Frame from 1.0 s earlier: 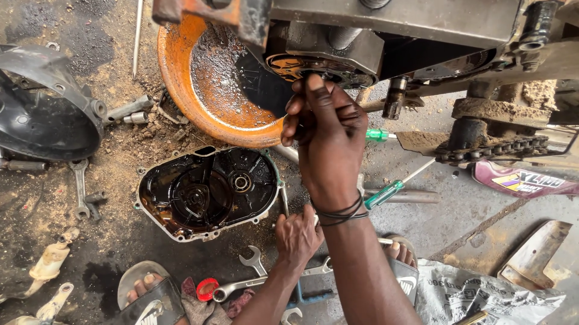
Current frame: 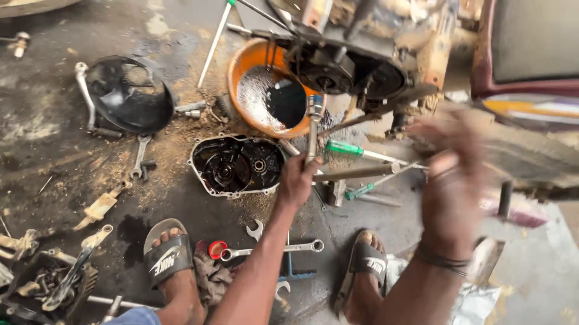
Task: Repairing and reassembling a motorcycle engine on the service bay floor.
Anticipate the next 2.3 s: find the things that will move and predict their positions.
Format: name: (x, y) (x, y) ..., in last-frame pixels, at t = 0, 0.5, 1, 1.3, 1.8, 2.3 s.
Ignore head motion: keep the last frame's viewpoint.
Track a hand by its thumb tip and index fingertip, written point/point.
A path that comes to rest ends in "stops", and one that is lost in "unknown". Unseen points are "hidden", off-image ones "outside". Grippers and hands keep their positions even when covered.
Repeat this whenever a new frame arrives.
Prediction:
socket wrench with long steel handle: (313, 153) (318, 137) (322, 123) (316, 122) (312, 110) (318, 110)
left hand: (317, 161)/(316, 174) (333, 150)/(337, 164) (324, 144)/(332, 149) (314, 134)/(324, 140) (310, 129)/(327, 136) (299, 139)/(306, 152)
right hand: (438, 165)/(428, 144) (313, 159)/(312, 176) (253, 131)/(267, 135) (244, 117)/(259, 123) (276, 115)/(278, 138) (268, 119)/(274, 130)

